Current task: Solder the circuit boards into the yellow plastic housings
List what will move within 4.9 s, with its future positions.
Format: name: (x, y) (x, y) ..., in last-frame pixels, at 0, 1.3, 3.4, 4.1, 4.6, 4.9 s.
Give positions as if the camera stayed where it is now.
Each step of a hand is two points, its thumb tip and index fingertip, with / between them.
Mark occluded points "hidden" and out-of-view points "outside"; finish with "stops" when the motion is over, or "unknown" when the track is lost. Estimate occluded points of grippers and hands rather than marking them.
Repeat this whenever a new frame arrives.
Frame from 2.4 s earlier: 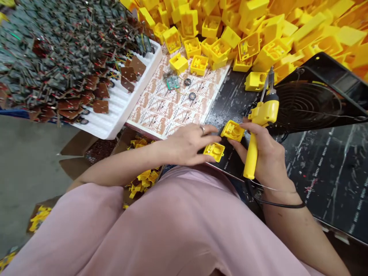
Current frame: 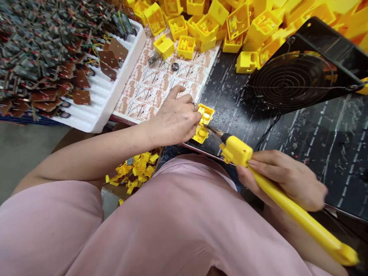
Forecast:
yellow soldering gun: (246, 159) (250, 163) hidden (251, 138) (238, 138) (242, 138)
small green circuit board: (154, 60) (154, 60) (176, 131) stops
left hand: (195, 122)/(190, 127) (188, 130)/(187, 133) (181, 103)/(184, 106) (192, 109)/(192, 112) stops
right hand: (237, 162)/(246, 170) (240, 168)/(257, 157) unknown

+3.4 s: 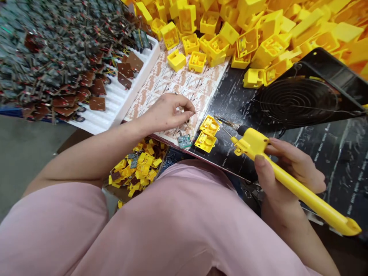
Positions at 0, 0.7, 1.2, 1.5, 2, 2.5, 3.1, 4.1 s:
yellow soldering gun: hidden (257, 153) (245, 151) (248, 152) (258, 153) (263, 151) (251, 156) (267, 154)
left hand: (190, 114)/(192, 116) (199, 120)/(199, 122) (201, 119)/(200, 121) (201, 119)/(200, 121) (201, 119)/(201, 121) (201, 115)/(203, 116) (198, 118)/(197, 123) (195, 122)/(196, 123)

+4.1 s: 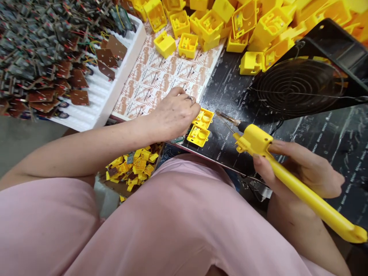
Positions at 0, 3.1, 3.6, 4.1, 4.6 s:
yellow soldering gun: (262, 148) (273, 142) (238, 97) (249, 118) (249, 114)
yellow plastic housing: hidden (210, 107) (217, 112) (227, 130) (228, 132)
yellow plastic housing: hidden hidden (183, 95) (169, 115) (184, 126)
left hand: (188, 114)/(189, 116) (206, 117)/(213, 101) (185, 100)/(192, 95) (177, 121)/(183, 99) (188, 130)/(203, 107)
right hand: (248, 153)/(267, 143) (244, 152)/(252, 135) (217, 121)/(218, 107) (212, 144)/(222, 124) (219, 139)/(221, 119)

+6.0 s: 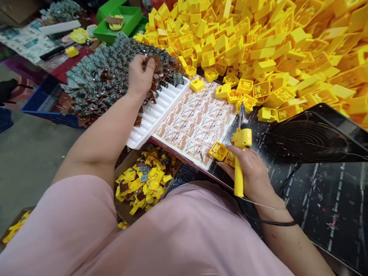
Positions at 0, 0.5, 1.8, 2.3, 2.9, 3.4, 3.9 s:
yellow soldering gun: (241, 146) (230, 147) (306, 194) (285, 194) (254, 193) (266, 196) hidden
yellow plastic housing: (230, 159) hidden (242, 161) stops
small brown circuit board: hidden (189, 122) (198, 121) stops
small brown circuit board: hidden (207, 102) (209, 115) stops
right hand: (222, 159)/(224, 147) (213, 160)/(213, 149) (297, 213)/(338, 180) (276, 195)/(297, 180) (247, 194)/(256, 201) (253, 199)/(261, 204) unknown

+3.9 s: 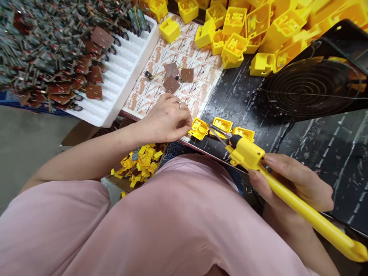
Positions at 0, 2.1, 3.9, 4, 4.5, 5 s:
yellow soldering gun: hidden (275, 127) (315, 153) (331, 157) (304, 151) (295, 153)
small brown circuit board: (171, 84) (171, 84) (178, 123) stops
small brown circuit board: (187, 75) (187, 75) (171, 81) stops
left hand: (188, 124)/(186, 128) (188, 79)/(190, 78) (192, 104)/(197, 107) (197, 108)/(200, 109) (194, 102)/(197, 104) (196, 109)/(201, 110)

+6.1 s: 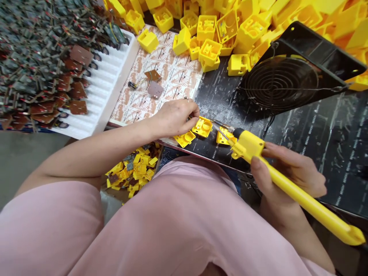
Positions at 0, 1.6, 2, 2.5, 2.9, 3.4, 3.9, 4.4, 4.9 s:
yellow soldering gun: (257, 154) (263, 156) (240, 160) (260, 157) (256, 142) (252, 128) (246, 129) (248, 129) (240, 126)
yellow plastic housing: (225, 137) (225, 137) (225, 137) (225, 137) (225, 137) (227, 136) (218, 135) (219, 134) (216, 137)
yellow plastic housing: (210, 52) (210, 52) (210, 52) (210, 52) (210, 52) (210, 52) (213, 52) (204, 129) (200, 131)
left hand: (194, 117)/(195, 118) (192, 124)/(190, 127) (189, 126)/(186, 130) (191, 127)/(188, 130) (189, 127)/(187, 130) (192, 145)/(204, 136) (215, 64)/(222, 38) (209, 142)/(207, 118) (161, 72)/(151, 79)
right hand: (244, 156)/(264, 144) (251, 158)/(272, 146) (233, 164)/(242, 169) (254, 172)/(258, 169) unknown

